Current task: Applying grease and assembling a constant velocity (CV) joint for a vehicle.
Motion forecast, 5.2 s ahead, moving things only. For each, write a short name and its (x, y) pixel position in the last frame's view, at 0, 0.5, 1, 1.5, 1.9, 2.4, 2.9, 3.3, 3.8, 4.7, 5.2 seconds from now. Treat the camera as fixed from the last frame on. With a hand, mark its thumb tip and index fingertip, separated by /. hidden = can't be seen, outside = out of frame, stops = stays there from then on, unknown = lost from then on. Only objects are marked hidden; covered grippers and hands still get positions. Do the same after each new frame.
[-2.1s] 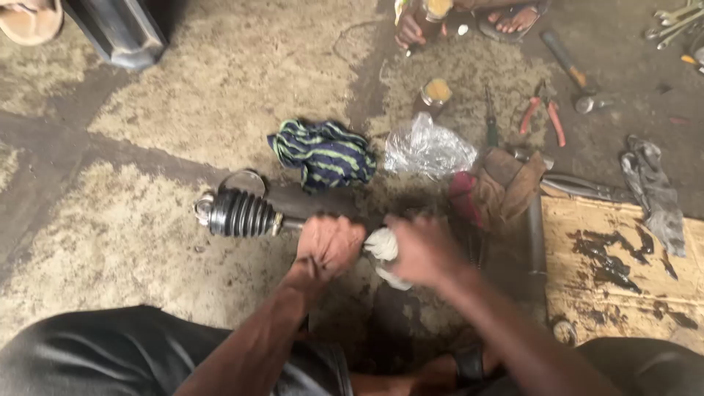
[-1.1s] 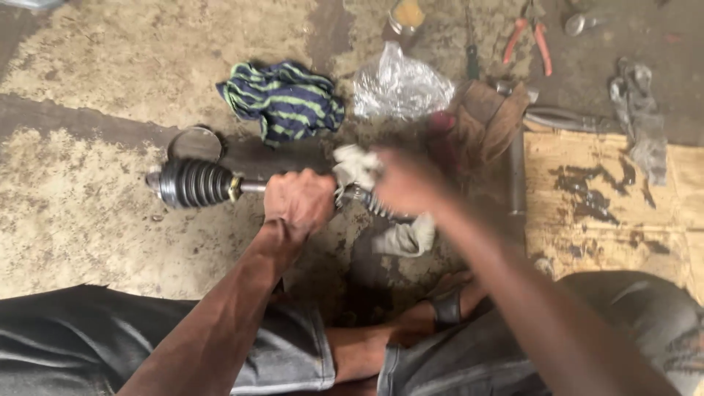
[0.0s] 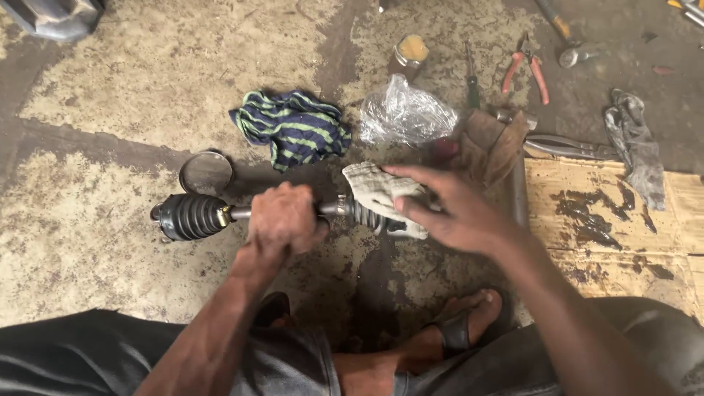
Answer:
CV axle shaft with black rubber boots: (286, 210) (291, 230) (297, 234) (285, 232) (282, 212) (272, 207) (284, 225) (280, 213) (275, 220) (299, 229) (291, 228)
off-white rag: (385, 194) (382, 209) (408, 218) (375, 203) (392, 230) (377, 240) (411, 184) (438, 153) (377, 213) (407, 218) (375, 206)
left hand: (311, 213)/(304, 218) (349, 251)/(349, 231) (365, 269)/(370, 171) (363, 243)/(360, 178) (350, 214)/(330, 142) (340, 208)/(343, 156) (340, 226)/(347, 213) (336, 230)/(344, 213) (350, 261)/(372, 203) (367, 267)/(370, 217) (373, 249)/(355, 221)
right hand: (399, 205)/(392, 168) (386, 209)/(391, 196) (401, 199)/(392, 198) (404, 207)/(382, 203) (398, 194)/(382, 192) (382, 224)/(369, 217) (434, 150)/(423, 135) (459, 229)/(433, 126) (385, 243)/(389, 203) (403, 192)/(392, 176) (400, 247)/(392, 210)

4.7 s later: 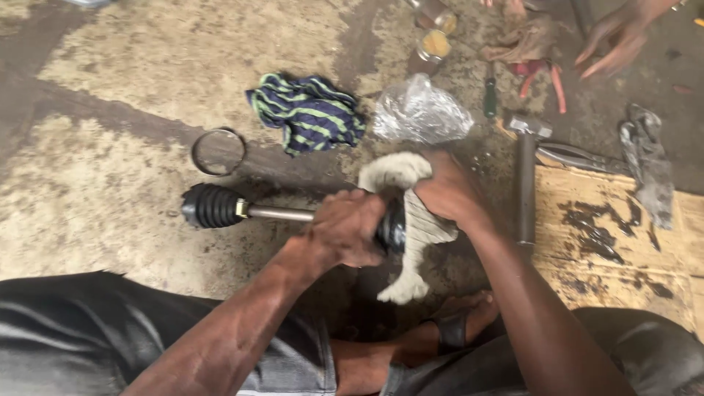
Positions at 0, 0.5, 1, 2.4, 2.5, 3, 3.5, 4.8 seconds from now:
CV axle shaft with black rubber boots: (306, 217) (298, 215) (290, 212) (283, 201) (282, 200) (279, 208) (280, 213) (293, 226)
off-white rag: (414, 215) (385, 199) (387, 223) (408, 244) (415, 235) (431, 234) (387, 225) (380, 222)
left hand: (371, 260)/(377, 211) (378, 242)/(362, 214) (377, 229)/(364, 192) (377, 210)/(362, 168) (376, 213)/(363, 167) (382, 209)/(363, 166) (363, 214)/(360, 168) (361, 227)/(369, 185)
right hand: (412, 188)/(402, 172) (407, 241)/(402, 204) (379, 181)/(382, 179) (408, 241)/(410, 217) (428, 227)/(418, 205) (468, 183)/(448, 186) (388, 211)/(383, 193) (382, 219)/(390, 213)

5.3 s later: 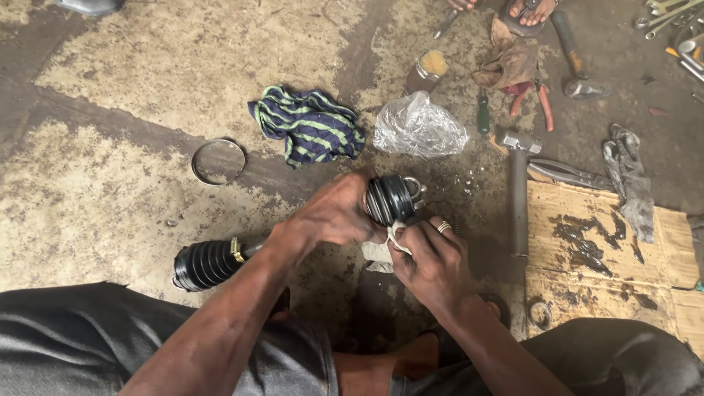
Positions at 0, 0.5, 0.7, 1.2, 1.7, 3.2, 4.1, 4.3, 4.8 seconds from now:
CV axle shaft with black rubber boots: (299, 233) (292, 221) (288, 221) (297, 228) (312, 228) (313, 233) (315, 215) (313, 205) (305, 206)
off-white rag: (385, 247) (394, 235) (416, 232) (376, 237) (387, 248) (372, 197) (388, 256) (389, 246) (394, 246)
left hand: (370, 242)/(379, 202) (372, 217)/(370, 161) (374, 211)/(361, 157) (377, 228)/(368, 163) (382, 238)/(385, 187) (368, 267)/(362, 244) (371, 232)/(374, 219) (370, 205)/(365, 211) (361, 200)/(361, 204)
right hand: (398, 236)/(408, 244) (434, 220)/(444, 213) (439, 216)/(444, 216) (394, 224)/(390, 220) (409, 232)/(394, 221) (424, 217)/(409, 201) (427, 207)/(403, 214) (417, 225)/(399, 224) (412, 226)/(399, 222)

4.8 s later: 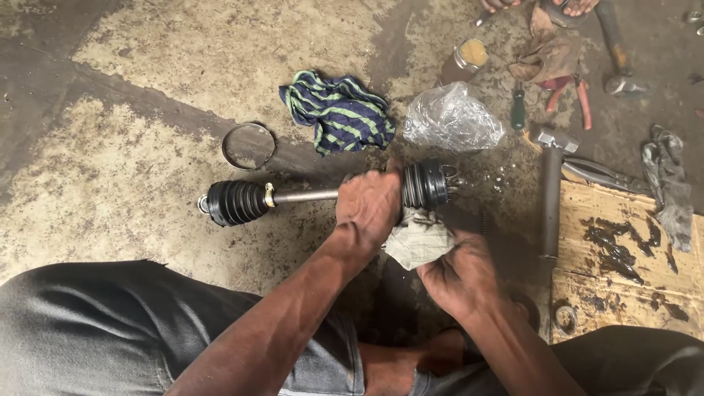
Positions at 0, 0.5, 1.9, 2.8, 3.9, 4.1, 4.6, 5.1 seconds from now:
CV axle shaft with black rubber boots: (330, 195) (323, 208) (334, 223) (338, 213) (350, 222) (354, 213) (333, 207) (339, 225)
off-white rag: (418, 240) (557, 166) (431, 221) (482, 220) (459, 242) (483, 226) (443, 261) (449, 249)
left hand: (387, 191)/(386, 196) (382, 219)/(381, 210) (406, 241)/(395, 225) (396, 235)/(397, 220) (406, 238)/(408, 218) (405, 229)/(403, 224) (390, 201)/(392, 205) (396, 210)/(390, 215)
right hand: (438, 220)/(425, 216) (594, 187)/(585, 140) (429, 205)/(445, 183) (469, 204)/(451, 185) (435, 204)/(431, 202) (451, 209)/(425, 222) (435, 232)/(416, 232) (445, 219)/(427, 212)

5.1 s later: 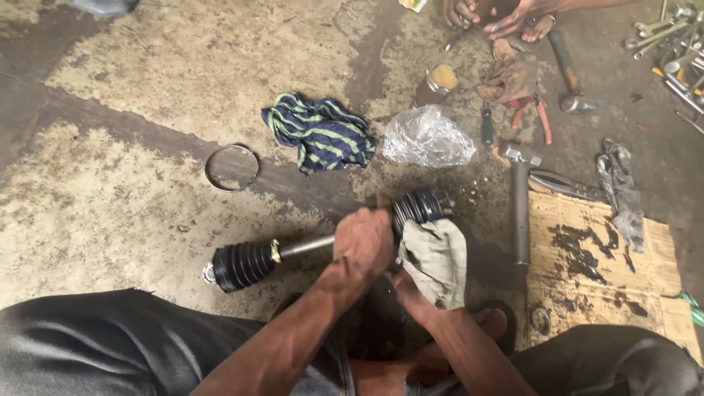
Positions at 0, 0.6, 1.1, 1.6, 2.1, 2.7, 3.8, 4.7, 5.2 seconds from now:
CV axle shaft with black rubber boots: (328, 240) (339, 239) (342, 240) (330, 244) (345, 241) (351, 235) (441, 178) (394, 244) hidden
off-white rag: (435, 260) (447, 260) (461, 253) (420, 266) (394, 264) (362, 244) (653, 102) (426, 141) (366, 230)
left hand: (382, 224)/(377, 229) (386, 242)/(379, 229) (395, 252)/(393, 230) (389, 243)/(383, 224) (389, 256)/(399, 202) (413, 218)/(401, 202) (524, 201)/(494, 104) (487, 210)/(499, 172) (503, 192)/(499, 157)
right hand: (430, 231)/(412, 225) (448, 229)/(429, 228) (448, 226)/(435, 221) (433, 259)/(416, 236) (411, 235)/(408, 231) (371, 234)/(363, 227) outside/(654, 88) (450, 113)/(466, 49) (422, 240)/(403, 168)

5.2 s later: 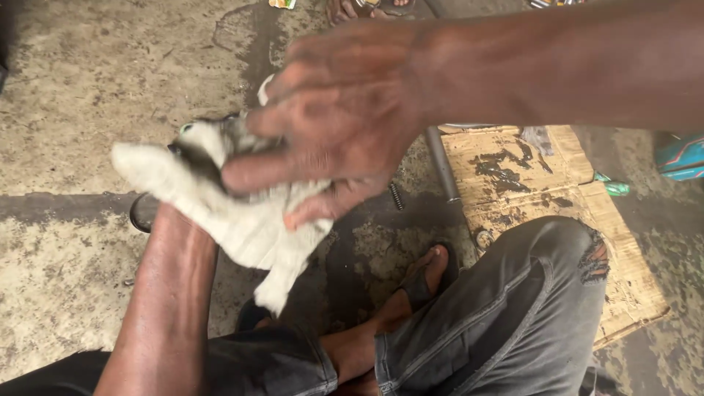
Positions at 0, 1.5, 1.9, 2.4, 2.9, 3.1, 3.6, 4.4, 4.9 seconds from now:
CV axle shaft with black rubber boots: hidden hidden (311, 197) (345, 141) (333, 154) (354, 178) (310, 194) (392, 208) (325, 177)
off-white rag: (248, 209) (337, 162) (310, 104) (441, 38) (347, 105) (369, 150) (360, 128) (361, 189) (373, 101)
left hand: (378, 140)/(364, 114) (312, 96)/(353, 98) (399, 137)/(377, 123) (386, 147)/(353, 90) (376, 170)/(365, 93) (400, 203)/(395, 111) (385, 171)/(392, 124) (385, 199)/(388, 147) (366, 172)/(367, 113)
right hand: (293, 199)/(260, 151) (359, 141)/(333, 105) (343, 106)/(378, 105) outside (397, 169)/(375, 124) (409, 184)/(361, 134) (352, 162)/(359, 138) (451, 174)/(374, 179) (456, 147)/(453, 134)

